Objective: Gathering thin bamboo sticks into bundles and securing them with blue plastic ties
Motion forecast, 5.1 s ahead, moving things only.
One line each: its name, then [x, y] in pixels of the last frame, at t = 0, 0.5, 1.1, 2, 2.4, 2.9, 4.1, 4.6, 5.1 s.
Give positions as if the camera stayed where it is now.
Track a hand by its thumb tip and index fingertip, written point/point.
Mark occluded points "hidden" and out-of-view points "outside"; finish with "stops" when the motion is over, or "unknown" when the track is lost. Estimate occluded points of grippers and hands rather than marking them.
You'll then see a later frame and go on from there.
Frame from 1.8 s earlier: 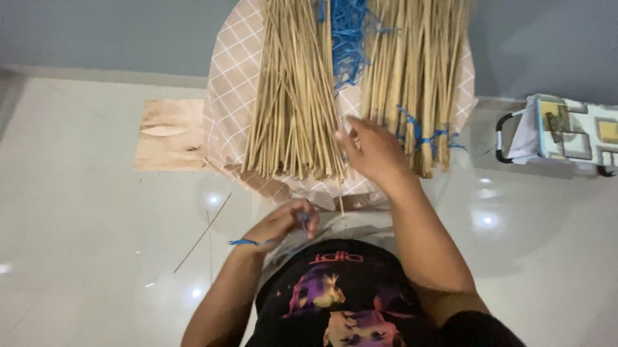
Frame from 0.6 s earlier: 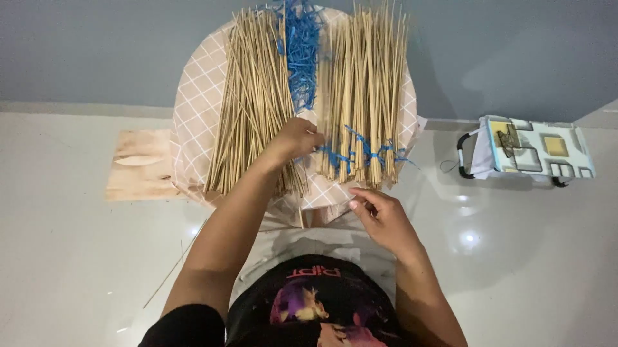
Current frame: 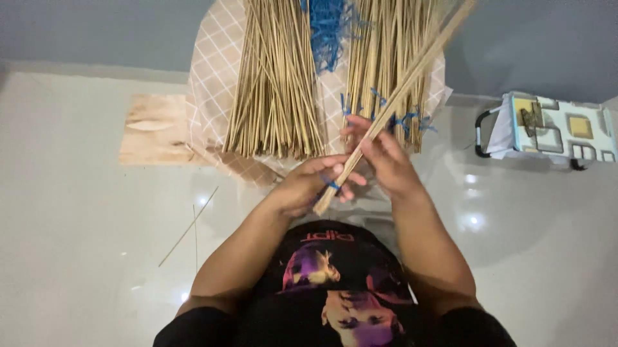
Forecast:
bundle of bamboo sticks: [396, 104] [423, 85] [432, 104] [465, 130] [450, 77] [322, 72] hidden hidden hidden
blue plastic tie: [332, 184] [341, 164] [343, 176] [356, 176] [331, 210] [325, 187] outside stops
blue plastic tie: hidden hidden hidden hidden hidden hidden hidden [334, 107] [320, 162]
left hand: [339, 166]/[355, 158] [345, 179]/[347, 168] [332, 168]/[338, 173] [329, 187]/[334, 185] [307, 212]/[307, 215] [300, 196]/[304, 195] [366, 127]/[348, 127] [327, 117]/[326, 115] [311, 172]/[321, 148]
right hand: [365, 139]/[354, 121] [379, 123]/[375, 127] [387, 139]/[376, 145] [451, 136]/[439, 138] [428, 84]/[419, 93] [323, 94]/[334, 102] [395, 150]/[392, 143] [385, 156]/[379, 146] [358, 154]/[343, 144]

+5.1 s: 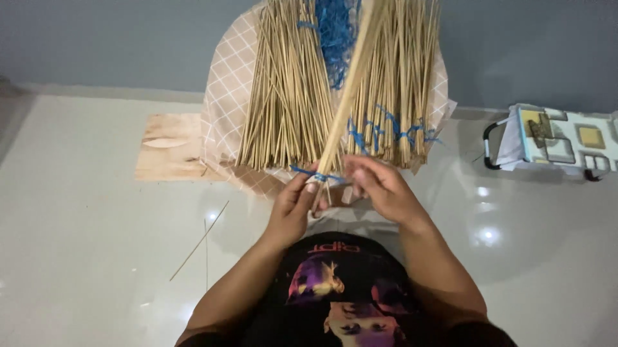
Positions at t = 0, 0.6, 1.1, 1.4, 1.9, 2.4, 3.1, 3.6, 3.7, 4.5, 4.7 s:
bundle of bamboo sticks: [350, 92] [413, 112] [406, 111] [416, 133] [452, 98] [313, 85] hidden hidden hidden hidden hidden
blue plastic tie: [320, 176] [338, 190] [345, 199] [337, 204] [275, 227] [276, 225] [292, 145] hidden hidden hidden hidden
left hand: [312, 187]/[320, 163] [332, 194]/[326, 178] [317, 201]/[315, 188] [308, 206]/[310, 199] [271, 207]/[274, 208] [276, 208]/[277, 209] [293, 143]/[293, 145] [330, 66]/[328, 62] [331, 96]/[328, 74] [258, 105]/[258, 97] [259, 103]/[257, 95]
right hand: [357, 168]/[342, 159] [355, 166]/[352, 150] [364, 167]/[359, 162] [363, 169]/[359, 166] [392, 136]/[389, 138] [314, 112]/[325, 117] [355, 166]/[348, 164] [396, 209]/[391, 202] [400, 215]/[396, 206] [307, 211]/[305, 212] [300, 197]/[303, 203]

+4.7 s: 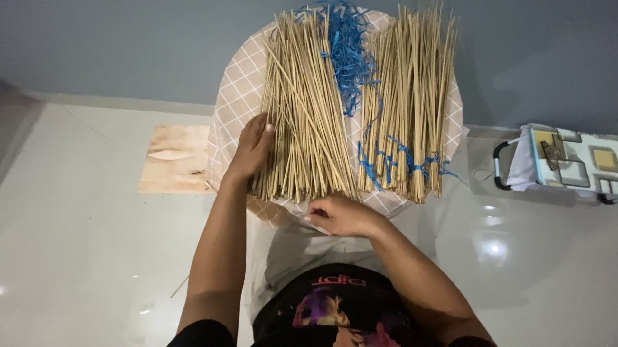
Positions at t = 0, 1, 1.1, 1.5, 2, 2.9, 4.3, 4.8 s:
bundle of bamboo sticks: hidden hidden hidden hidden hidden [401, 103] [368, 93] [356, 101]
blue plastic tie: hidden hidden hidden hidden hidden [391, 146] [364, 181] [352, 187]
right hand: [311, 220]/[314, 226] [321, 162]/[342, 151] [336, 163]/[355, 156] [406, 173]/[416, 170] [407, 177]/[407, 172] [384, 171]/[390, 154] [357, 202]/[353, 187] [359, 205]/[345, 201]

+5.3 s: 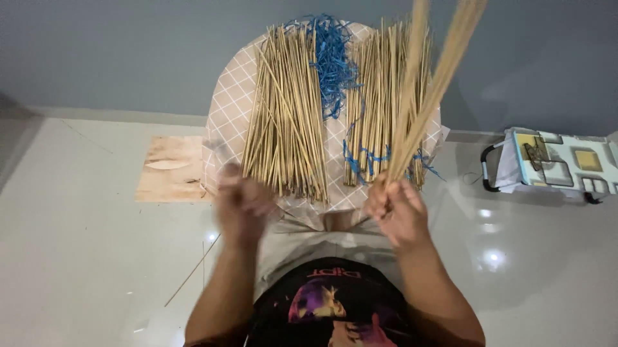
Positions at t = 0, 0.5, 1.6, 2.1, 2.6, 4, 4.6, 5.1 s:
bundle of bamboo sticks: [420, 96] [307, 107] hidden hidden hidden hidden hidden hidden
bundle of bamboo sticks: hidden hidden hidden hidden hidden [398, 102] [327, 93] [333, 102]
blue plastic tie: [281, 181] [211, 178] [276, 100] [291, 103] [290, 94] hidden hidden hidden
left hand: [231, 178]/[236, 167] [218, 197]/[219, 196] [269, 94]/[256, 114] [279, 88]/[272, 92] [279, 58]/[264, 72] [357, 202]/[360, 193] [359, 181]/[353, 164] [352, 185]/[344, 174]
right hand: [392, 182]/[379, 178] [324, 157]/[319, 162] [310, 176]/[325, 155] [311, 187]/[320, 161] [333, 184]/[335, 160] [386, 187]/[395, 175] [353, 197]/[366, 181] [351, 195]/[343, 191]

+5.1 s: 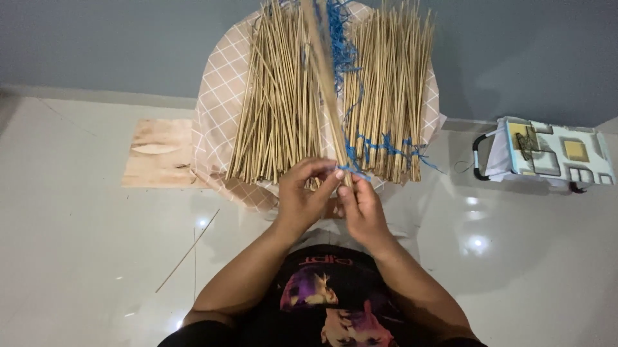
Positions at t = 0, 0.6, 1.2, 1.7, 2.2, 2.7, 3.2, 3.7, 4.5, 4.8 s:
bundle of bamboo sticks: [327, 89] [308, 89] [319, 95] [280, 102] [159, 102] [206, 95] [221, 84] [236, 105] hidden hidden
blue plastic tie: [349, 171] [345, 176] [334, 182] [323, 200] [296, 187] [318, 218] [441, 199] [429, 201] [402, 157] hidden
left hand: [346, 176]/[338, 165] [333, 176]/[333, 173] [324, 185]/[328, 189] [318, 161]/[327, 144] [232, 140]/[262, 158] [261, 145]/[279, 164] [224, 112]/[221, 116] [239, 131]/[228, 131] [242, 78]/[237, 92] [243, 81]/[237, 102]
right hand: [344, 186]/[337, 182] [339, 194]/[343, 183] [341, 199]/[329, 198] [330, 199]/[321, 204] [314, 213]/[313, 219] [324, 218]/[323, 222] [454, 202]/[452, 188] [439, 203]/[436, 188] [402, 170]/[402, 147] [358, 47]/[366, 26]

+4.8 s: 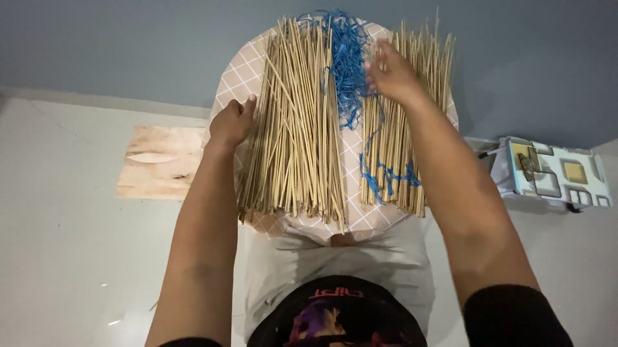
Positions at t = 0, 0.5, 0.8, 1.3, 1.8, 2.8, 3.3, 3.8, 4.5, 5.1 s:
bundle of bamboo sticks: hidden [436, 123] [438, 133] [434, 120] [435, 127] [506, 186] [498, 157] [484, 142] [459, 128] [398, 139]
blue plastic tie: hidden [433, 182] [428, 190] [421, 180] [425, 196] [384, 206] [378, 225] [369, 236] [367, 241] [361, 258]
left hand: [250, 99]/[243, 119] [258, 98]/[245, 120] [259, 99]/[245, 119] [254, 102]/[240, 117] [252, 103]/[239, 120] [375, 218]/[386, 207] [360, 214]/[379, 209] [361, 234]/[360, 232] [358, 251]/[358, 242] [356, 265]/[353, 256]
right hand: [370, 69]/[378, 48] [456, 151]/[466, 133] [428, 185]/[438, 173] [430, 185]/[432, 180] [437, 185]/[426, 179] [401, 200]/[407, 185] [398, 203]/[396, 186] [379, 214]/[375, 185] [377, 214]/[369, 190] [362, 228]/[351, 207]

